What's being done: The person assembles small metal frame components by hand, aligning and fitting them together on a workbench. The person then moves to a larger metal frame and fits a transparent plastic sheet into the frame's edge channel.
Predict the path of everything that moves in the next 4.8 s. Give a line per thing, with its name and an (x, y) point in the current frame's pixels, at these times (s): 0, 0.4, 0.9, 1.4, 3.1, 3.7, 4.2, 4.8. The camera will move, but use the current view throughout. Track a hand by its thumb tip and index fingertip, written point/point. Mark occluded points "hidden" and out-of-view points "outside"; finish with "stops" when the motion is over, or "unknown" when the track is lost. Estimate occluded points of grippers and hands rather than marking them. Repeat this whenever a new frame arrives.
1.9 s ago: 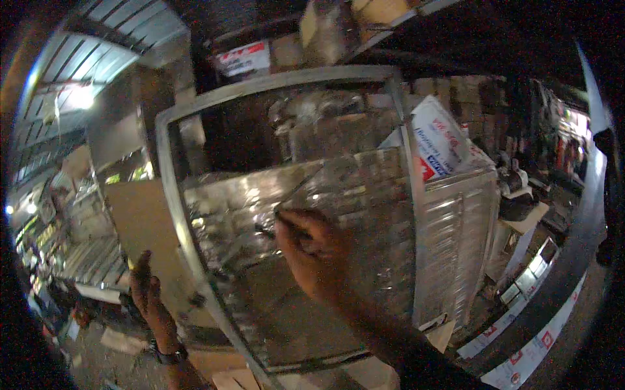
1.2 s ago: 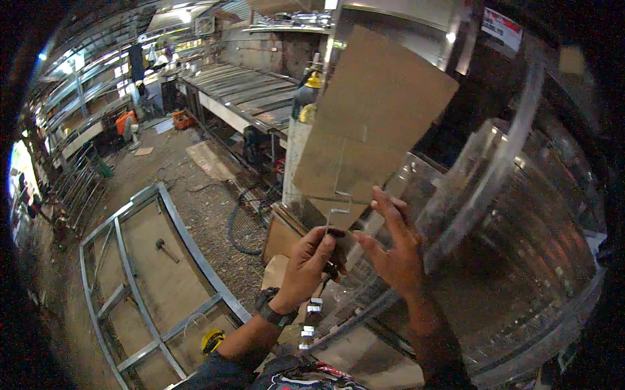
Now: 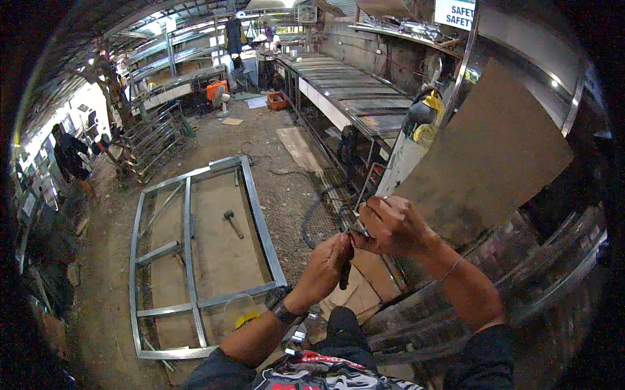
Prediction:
bent metal strip with square notches: (342, 246) (335, 232) (313, 183) (293, 123) (248, 74) (250, 61) stops
left hand: (344, 233)/(350, 254) (330, 223)/(341, 242) (312, 177)/(321, 190) (287, 118)/(299, 129) (245, 71)/(247, 75) (251, 60)/(251, 62) stops
right hand: (350, 234)/(362, 211) (341, 223)/(341, 194) (334, 151)/(323, 154) (305, 106)/(301, 112) (254, 66)/(251, 70) (253, 57)/(251, 59) stops

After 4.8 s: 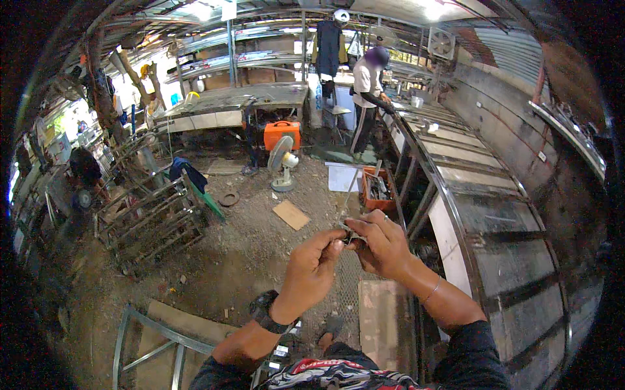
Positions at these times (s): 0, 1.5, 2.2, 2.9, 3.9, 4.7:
bent metal strip with square notches: (344, 242) (341, 114) (350, 101) (347, 83) (333, 73) (325, 67)
left hand: (339, 242)/(342, 233) (339, 112)/(339, 116) (347, 101)/(348, 102) (347, 81)/(347, 82) (329, 69)/(331, 70) (321, 66)/(322, 65)
right hand: (354, 246)/(348, 221) (345, 116)/(340, 105) (353, 102)/(349, 92) (350, 80)/(349, 81) (334, 70)/(334, 63) (324, 60)/(323, 63)

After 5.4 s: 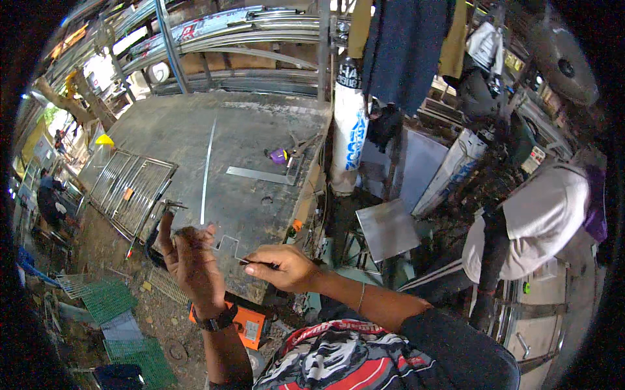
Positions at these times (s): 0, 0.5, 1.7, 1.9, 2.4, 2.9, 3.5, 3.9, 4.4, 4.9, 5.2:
bent metal strip with square notches: (242, 260) (208, 209) (278, 263) (308, 239) (356, 213) (366, 223) (370, 224) (374, 224) (375, 222) (371, 225) (371, 226)
left hand: (182, 234)/(167, 212) (186, 231)/(164, 233) (291, 283)/(277, 312) (322, 261)/(311, 283) (370, 222)/(360, 244) (370, 225)/(355, 243) (370, 231)/(358, 247) (373, 238)/(366, 241) (374, 234)/(368, 235) (368, 235)/(364, 236) (372, 236)/(368, 239)
right hand: (251, 273)/(245, 262) (232, 213)/(218, 209) (284, 256)/(276, 252) (311, 239)/(294, 234) (361, 219)/(345, 218) (369, 225)/(364, 220) (373, 226)/(369, 221) (378, 225)/(373, 219) (378, 222)/(373, 216) (375, 224)/(368, 223) (379, 227)/(374, 226)

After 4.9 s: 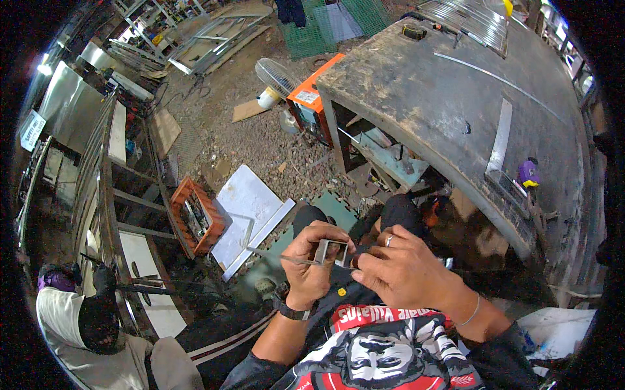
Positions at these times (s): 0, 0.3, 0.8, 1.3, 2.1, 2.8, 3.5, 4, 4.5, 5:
bent metal strip with square notches: (357, 268) (354, 265) (349, 271) (351, 264) (374, 211) (381, 220) (386, 216) (378, 216) stops
left hand: (335, 243)/(340, 235) (330, 250)/(332, 244) (336, 242)/(339, 249) (339, 243)/(342, 242) (341, 211)/(325, 200) (355, 241)/(359, 229) (361, 243)/(362, 227) (368, 228)/(347, 207) (365, 225)/(353, 211) (367, 232)/(348, 211)
right hand: (356, 278)/(368, 268) (342, 281)/(350, 271) (342, 282)/(357, 279) (345, 275)/(358, 266) (374, 209)/(369, 192) (385, 223)/(388, 220) (391, 223)/(386, 212) (382, 216)/(383, 205) (385, 218)/(384, 210) (381, 219)/(378, 210)

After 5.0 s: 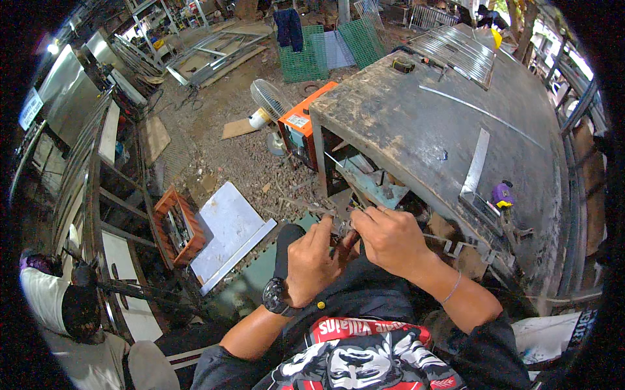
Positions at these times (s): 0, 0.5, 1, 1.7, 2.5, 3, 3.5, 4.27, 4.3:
bent metal strip with square notches: (355, 229) (358, 228) (360, 228) (367, 213) (353, 226) (364, 222) (372, 226) (368, 222) (367, 222)
left hand: (349, 244)/(333, 223) (342, 238)/(325, 203) (337, 236)/(320, 212) (291, 216)/(307, 197) (294, 226)/(320, 209) (290, 213)/(303, 204) (289, 223)/(308, 213) (319, 235)/(307, 222) (318, 236)/(306, 222)
right hand: (362, 231)/(360, 223) (364, 226)/(362, 220) (364, 223)/(360, 214) (374, 215)/(371, 209) (345, 248)/(361, 222) (336, 238)/(345, 226) (329, 230)/(341, 235) (322, 237)/(335, 236) (322, 237)/(334, 234)

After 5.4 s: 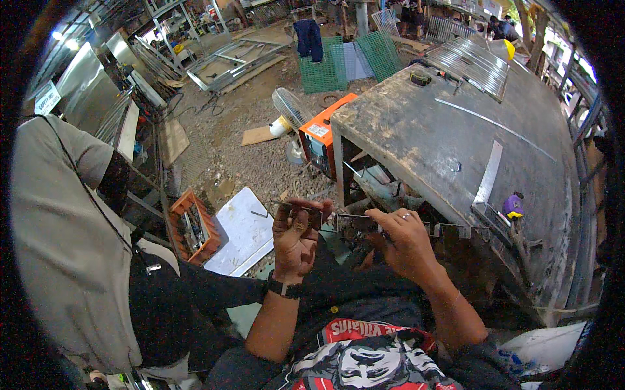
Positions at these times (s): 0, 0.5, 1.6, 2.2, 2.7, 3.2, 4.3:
bent metal strip with square notches: (371, 224) (389, 216) (445, 189) (437, 188) (433, 186) (432, 195) (431, 195)
left hand: (302, 218)/(299, 196) (344, 227)/(317, 205) (412, 195)/(424, 165) (409, 192)/(419, 165) (422, 184)/(426, 161) (417, 185)/(427, 170) (418, 193)/(433, 178)
right hand: (372, 239)/(370, 212) (395, 224)/(397, 197) (451, 204)/(454, 190) (435, 190)/(437, 175) (437, 189)/(436, 177) (434, 194)/(439, 185) (434, 199)/(440, 196)

